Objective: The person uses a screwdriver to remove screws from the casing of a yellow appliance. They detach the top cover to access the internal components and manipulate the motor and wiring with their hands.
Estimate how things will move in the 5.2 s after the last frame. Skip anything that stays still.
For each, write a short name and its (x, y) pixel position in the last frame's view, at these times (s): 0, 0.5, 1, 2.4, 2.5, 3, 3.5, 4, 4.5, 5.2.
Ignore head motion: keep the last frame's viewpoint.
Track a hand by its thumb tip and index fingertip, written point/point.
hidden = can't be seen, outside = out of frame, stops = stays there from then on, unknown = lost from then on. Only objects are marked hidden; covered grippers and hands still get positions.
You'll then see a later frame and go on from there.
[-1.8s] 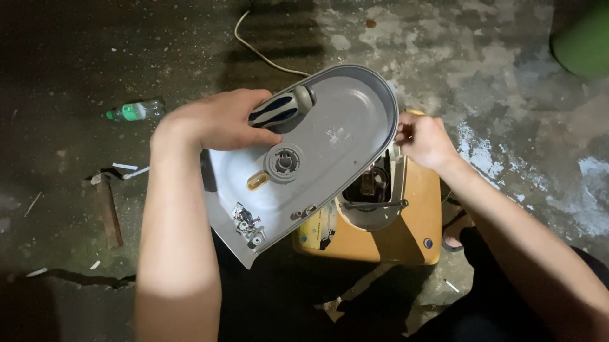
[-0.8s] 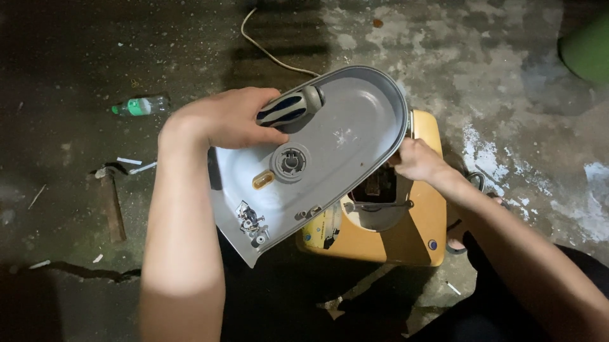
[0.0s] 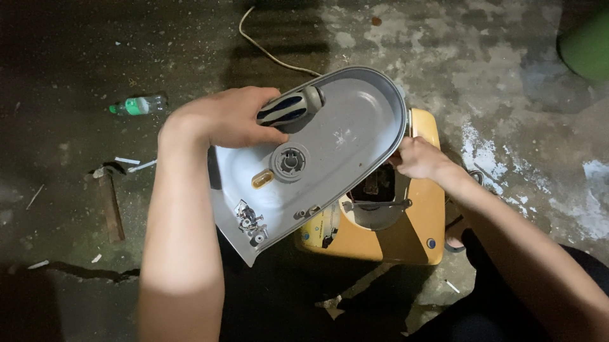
left hand: (282, 137)/(272, 123) (283, 139)/(276, 119) (285, 142)/(277, 112) (287, 141)/(278, 112) (287, 138)/(279, 119) (286, 138)/(278, 123) (286, 139)/(274, 123) (293, 137)/(283, 121) (286, 137)/(278, 122) (285, 139)/(272, 125)
right hand: (393, 165)/(399, 159) (383, 173)/(390, 165) (395, 173)/(398, 169) (392, 195)/(384, 186) (390, 195)/(382, 186) (383, 187)/(382, 181) (391, 187)/(386, 180) (397, 187)/(390, 184) (391, 187)/(378, 179) (392, 181)/(392, 179)

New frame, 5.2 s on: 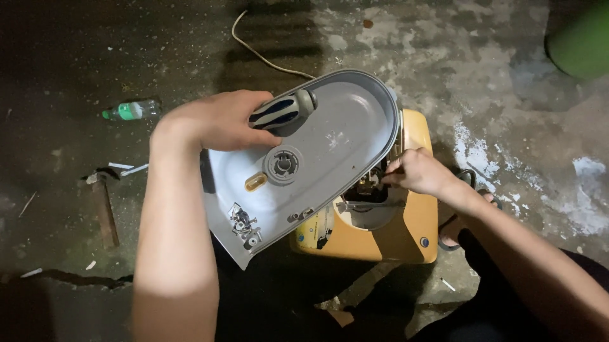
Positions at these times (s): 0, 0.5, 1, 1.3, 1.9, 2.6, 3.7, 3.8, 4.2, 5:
right hand: (386, 181)/(386, 180) (408, 177)/(404, 173) (378, 183)/(401, 171) (384, 179)/(402, 172) (380, 182)/(375, 179) (383, 181)/(370, 181) (377, 186)/(378, 182) (376, 185)/(375, 181) (382, 184)/(378, 179) (387, 191)/(374, 188)

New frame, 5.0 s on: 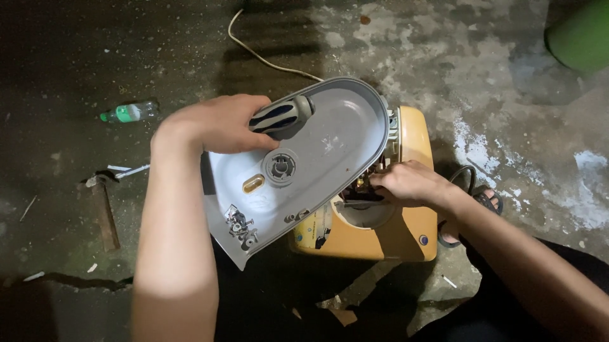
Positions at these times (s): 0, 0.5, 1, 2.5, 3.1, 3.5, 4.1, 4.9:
right hand: (387, 190)/(374, 187) (386, 187)/(371, 182) (382, 192)/(376, 185) (384, 191)/(371, 189) (379, 191)/(370, 189) (384, 193)/(372, 192) (373, 192)/(365, 183) (384, 193)/(369, 181)

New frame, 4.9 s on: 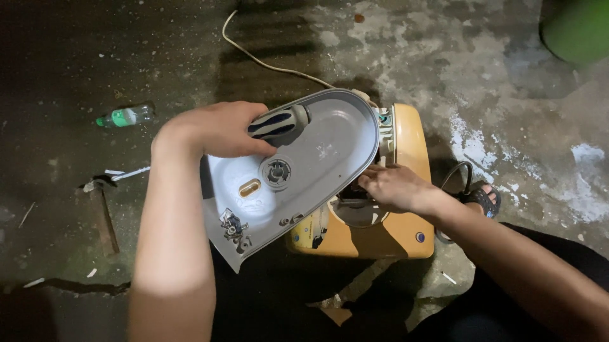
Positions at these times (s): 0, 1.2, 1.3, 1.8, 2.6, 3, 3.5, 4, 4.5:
gray plastic appliance cover: (287, 169) (291, 169) (290, 169) (291, 171) (305, 159) (351, 154) (365, 153) (355, 160) (351, 171)
screwdriver with gray and blue handle: (268, 124) (272, 125) (271, 124) (273, 126) (279, 114) (319, 116) (336, 147) (325, 143) (314, 139)
small dark metal part: hidden hidden hidden hidden (320, 212) (375, 179) (390, 162) (373, 160) hidden
left hand: (269, 150)/(255, 143) (271, 148)/(262, 140) (271, 149)/(262, 140) (275, 149)/(262, 142) (294, 142)/(281, 131) (348, 137)/(314, 116) (363, 118)/(331, 103) (391, 167)/(389, 134) (381, 169)/(386, 158)
right hand: (381, 191)/(366, 179) (390, 197)/(374, 186) (389, 195)/(373, 184) (383, 192)/(373, 188) (360, 219)/(357, 229) (378, 164)/(372, 174) (397, 151)/(392, 161) (384, 168)/(378, 166) (375, 165)/(373, 170)

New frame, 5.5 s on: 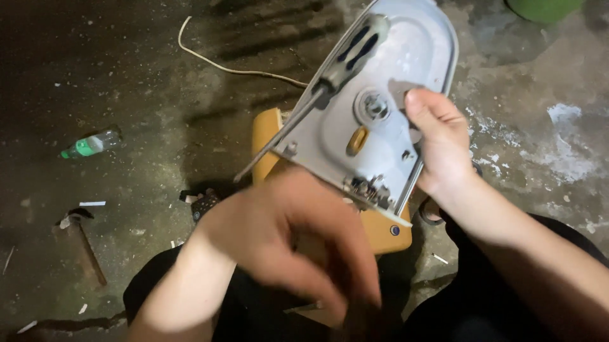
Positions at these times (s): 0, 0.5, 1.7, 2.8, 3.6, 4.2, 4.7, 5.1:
gray plastic appliance cover: (375, 105) (409, 71) (402, 76) (381, 90) (319, 153) (287, 168) (290, 144) (292, 145)
screwdriver with gray and blue handle: (328, 84) (374, 42) (377, 41) (362, 60) (289, 143) (268, 147) (270, 123) (281, 118)
left hand: (338, 308)/(368, 286) (331, 183)/(346, 185) (331, 171)/(337, 166) (239, 77)/(245, 88) (292, 149)/(268, 172) (269, 147)/(255, 156) (263, 131)/(255, 124) (278, 122)/(280, 119)
right hand: (413, 103)/(410, 99) (444, 72)/(441, 70) (445, 71)/(435, 69) (421, 82)/(416, 77) (332, 149)/(334, 132) (326, 169)/(319, 140) (334, 173)/(315, 158) (337, 175)/(319, 152)

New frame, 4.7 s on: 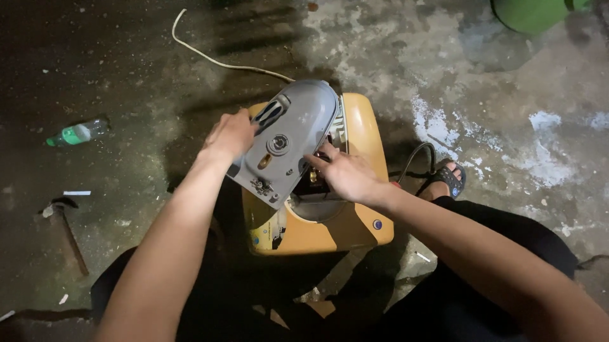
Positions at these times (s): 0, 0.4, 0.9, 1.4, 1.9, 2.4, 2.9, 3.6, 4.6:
gray plastic appliance cover: (283, 143) (284, 142) (282, 138) (281, 134) (279, 124) stops
screwdriver with gray and blue handle: (262, 119) (272, 112) (252, 114) stops
left hand: (255, 129)/(248, 122) (270, 119)/(273, 116) (308, 179)/(316, 174) (288, 187)/(294, 172) (283, 171)/(285, 161) (283, 172)/(284, 161) (301, 168)/(303, 164) (313, 168)/(320, 165) (314, 173)/(313, 185)
right hand: (326, 172)/(307, 156) (328, 173)/(311, 151) (355, 158)/(348, 140) (352, 163)/(330, 141) (343, 173)/(337, 161) (345, 171)/(325, 160) (347, 170)/(328, 159) (331, 165)/(335, 158) (328, 158)/(336, 159)

